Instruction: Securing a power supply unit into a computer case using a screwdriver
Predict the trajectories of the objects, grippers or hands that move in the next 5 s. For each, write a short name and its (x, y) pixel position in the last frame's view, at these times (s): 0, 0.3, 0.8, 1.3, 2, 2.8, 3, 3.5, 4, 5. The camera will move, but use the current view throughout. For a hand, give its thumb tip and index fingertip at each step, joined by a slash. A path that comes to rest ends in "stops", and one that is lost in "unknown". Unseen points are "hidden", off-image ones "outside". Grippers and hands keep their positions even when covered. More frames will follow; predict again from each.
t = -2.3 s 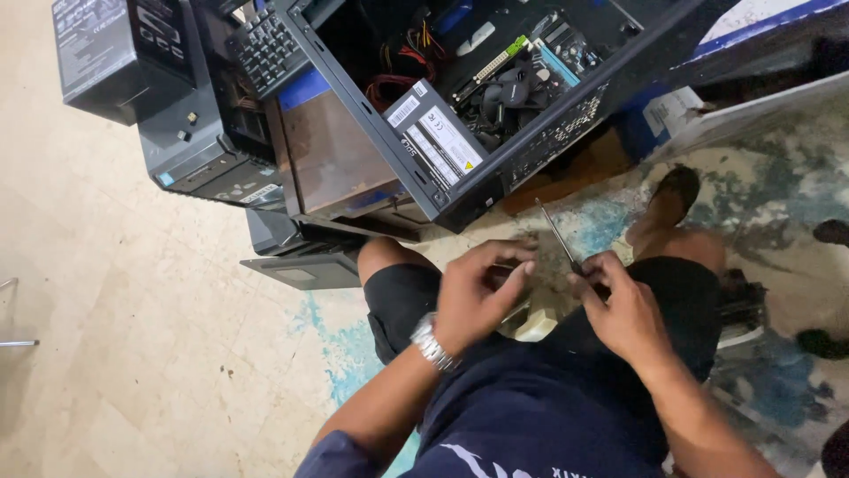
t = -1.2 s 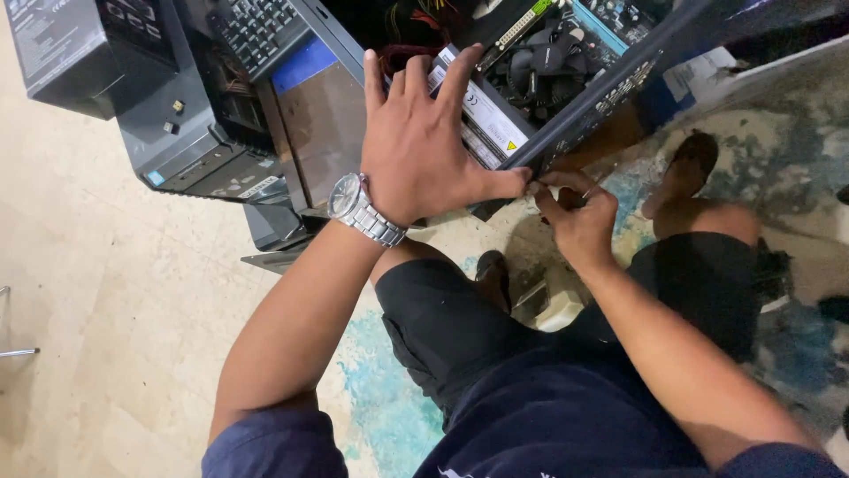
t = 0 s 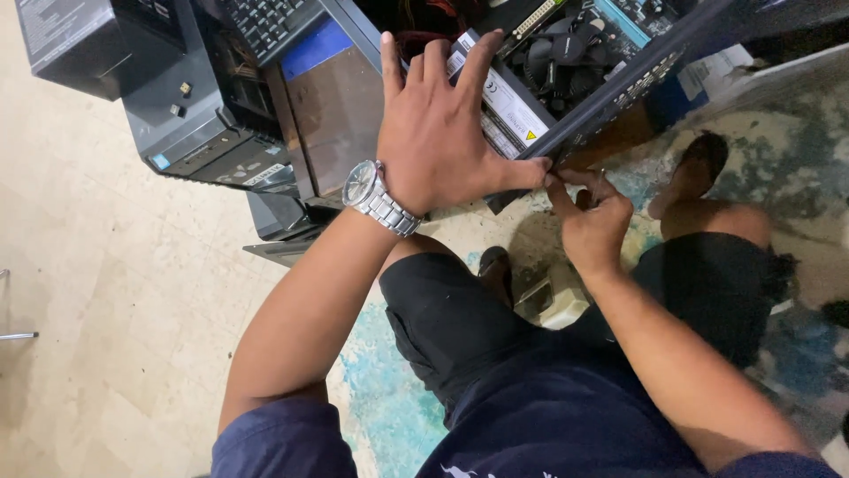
black-handled screwdriver: (586, 197) (599, 192) (604, 193) (594, 206) (600, 194) (577, 326) (551, 311) hidden hidden (657, 234)
left hand: (553, 180)/(495, 32) (553, 180)/(496, 32) (555, 182)/(497, 33) (554, 178)/(496, 33) (555, 177)/(496, 32) (500, 311)/(510, 293) (480, 299)/(492, 285) (326, 129)/(324, 122) (262, 60)/(277, 65) (415, 222)/(416, 204)
right hand: (550, 182)/(554, 176) (548, 185)/(549, 179) (546, 183)/(552, 178) (547, 184)/(555, 177) (545, 185)/(548, 178) (522, 316)/(523, 303) (504, 308)/(501, 298) (576, 254)/(586, 245) (621, 230)/(630, 221) (661, 247)/(655, 224)

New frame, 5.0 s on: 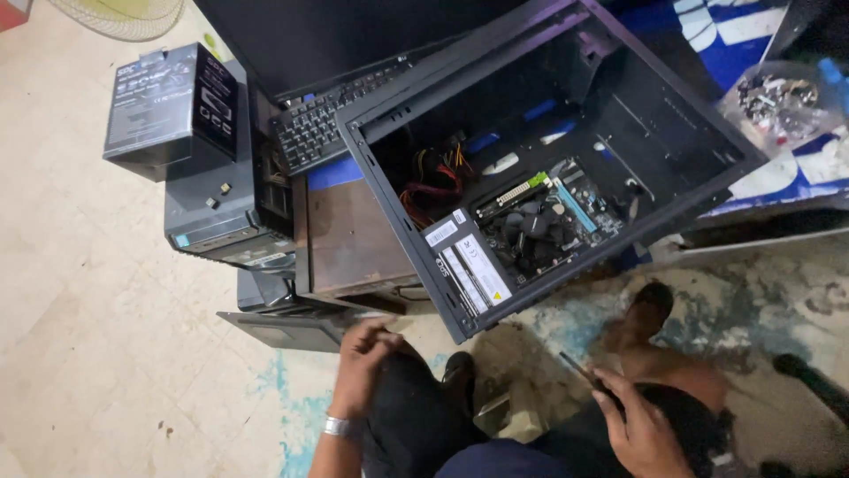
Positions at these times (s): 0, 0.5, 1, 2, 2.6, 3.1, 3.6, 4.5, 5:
black-handled screwdriver: (596, 382) (577, 412) (576, 414) (556, 395) (558, 396) (568, 390) (555, 388) stops
left hand: (394, 339)/(397, 323) (514, 354)/(517, 351) (523, 348)/(532, 347) (517, 336)/(533, 322) (525, 340)/(531, 336) (531, 338)/(528, 336) (532, 349)/(549, 349) (537, 347)/(542, 349) (532, 344)/(539, 339)
right hand: (598, 396)/(595, 373) (585, 439)/(574, 403) (590, 435)/(576, 405) (558, 408)/(561, 403) outside/(576, 428) (591, 436)/(585, 416) (576, 429)/(588, 401) (576, 440)/(561, 403) (565, 439)/(554, 422)

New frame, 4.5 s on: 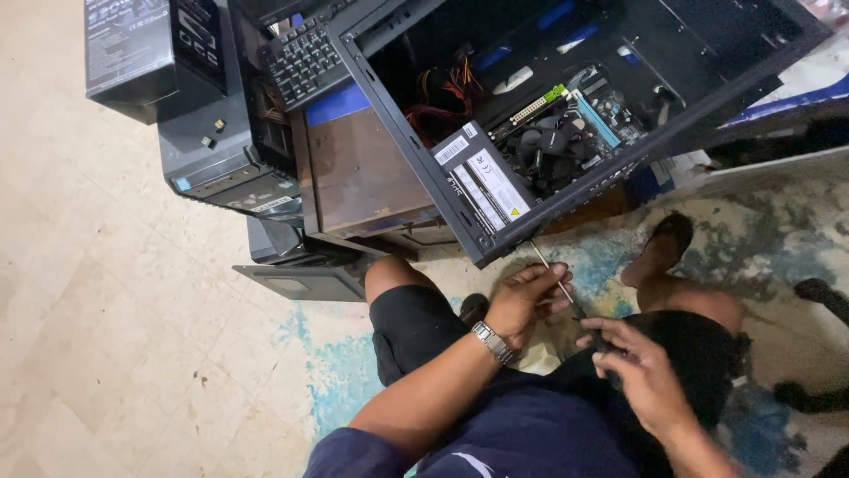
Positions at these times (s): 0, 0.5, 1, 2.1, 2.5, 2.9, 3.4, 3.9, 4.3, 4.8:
left hand: (560, 268)/(565, 270) (555, 266)/(562, 262) (552, 260)/(564, 256) (496, 123)/(449, 151) (493, 119)/(447, 148) (491, 122)/(451, 149) (493, 123)/(447, 151) (491, 122)/(450, 146) (496, 124)/(446, 153) (503, 121)/(459, 143)
right hand: (601, 357)/(585, 324) (590, 357)/(579, 341) (606, 353)/(589, 323) (587, 336)/(578, 305) (579, 339)/(577, 324) (590, 330)/(572, 321) (600, 327)/(583, 296) (580, 332)/(573, 307) (598, 325)/(573, 299) (593, 326)/(588, 315)

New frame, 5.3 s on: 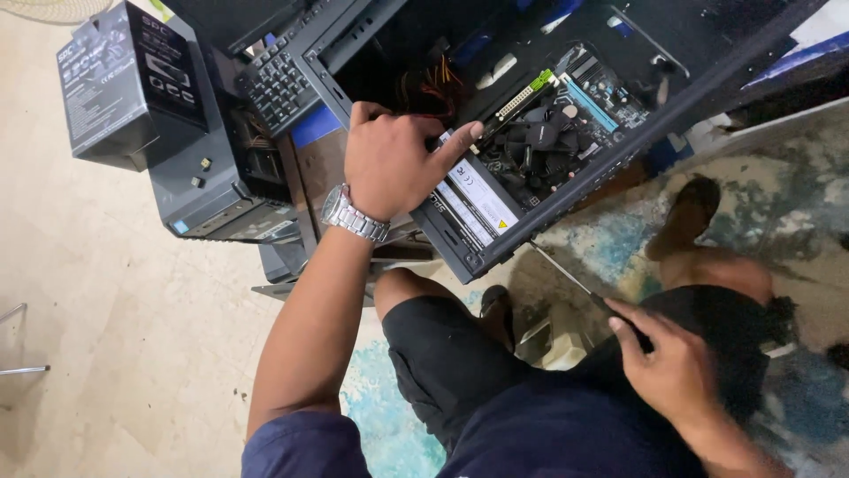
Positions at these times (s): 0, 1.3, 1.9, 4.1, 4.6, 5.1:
black-handled screwdriver: (601, 304) (600, 303) (598, 302) hidden (578, 348) (560, 368)
left hand: (479, 130)/(433, 164) (476, 131)/(431, 163) (477, 131)/(435, 159) (478, 286)/(491, 289) (489, 299)/(502, 287) (488, 284)/(503, 265)
right hand: (618, 323)/(606, 302) (611, 320)/(602, 310) (608, 316)/(592, 291) unknown

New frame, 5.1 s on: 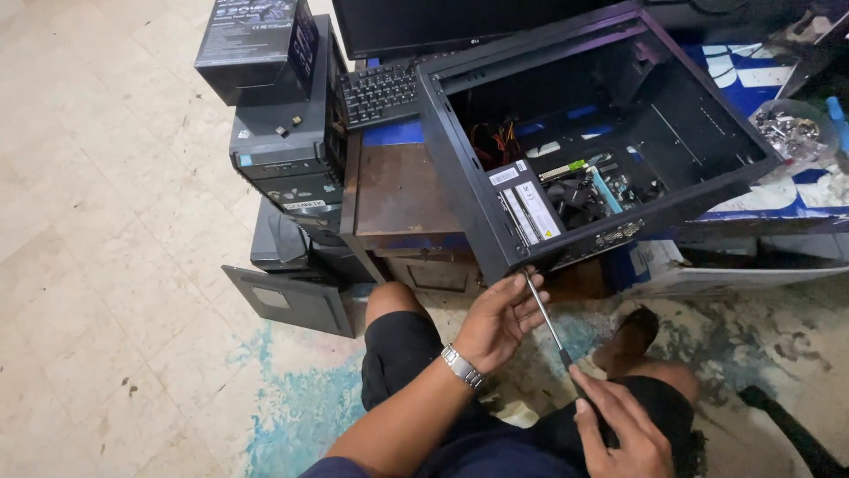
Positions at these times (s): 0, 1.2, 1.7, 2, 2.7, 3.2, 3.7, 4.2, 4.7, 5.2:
black-handled screwdriver: (568, 362) (567, 368) (560, 368) (566, 355) (552, 363) (566, 366) (557, 361) (559, 360) (547, 361) (541, 360)
left hand: (523, 283)/(534, 276) (522, 277)/(532, 270) (537, 305)/(545, 297) (538, 294)/(530, 293) (535, 308)/(546, 303) (541, 303)/(534, 302) (527, 293)/(542, 287) (530, 290)/(536, 287) (524, 285)/(520, 289) (522, 281)/(517, 291)
right hand: (578, 399)/(567, 369) (581, 411)/(557, 397) (584, 446)/(593, 397) (588, 457)/(586, 423) (647, 464)/(660, 402) (595, 472)/(608, 422) outside/(598, 413) (599, 441)/(599, 409) (547, 461)/(572, 401) (548, 448)/(567, 393)

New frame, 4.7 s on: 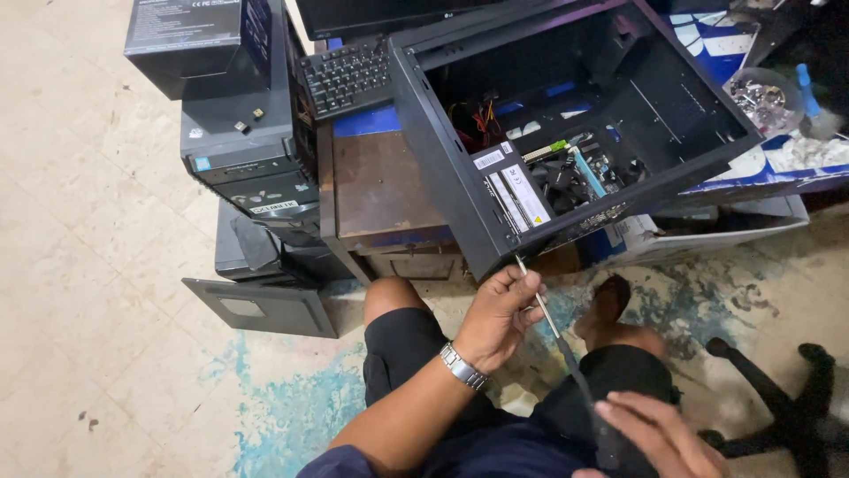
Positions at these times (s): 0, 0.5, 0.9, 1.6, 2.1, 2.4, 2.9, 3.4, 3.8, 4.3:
black-handled screwdriver: (568, 355) (560, 354) (565, 349) (561, 352) (571, 340) (570, 335) (569, 349) (562, 342) (574, 343) (749, 279)
left hand: (536, 277)/(530, 282) (534, 274)/(528, 284) (535, 273)/(531, 278) (533, 283)/(538, 278) (523, 272)/(506, 267) (519, 298)/(549, 201) (532, 266)/(549, 207) (531, 260)/(547, 206) (539, 256)/(552, 214) (555, 251)/(548, 220)
right hand: (579, 459)/(598, 394) (576, 443)/(586, 383) (593, 415)/(582, 363) (580, 407)/(553, 362) (592, 390)/(571, 323) (576, 378)/(564, 321) (585, 378)/(563, 330) (568, 373)/(551, 314) (580, 361)/(557, 307) (751, 296)/(754, 259)

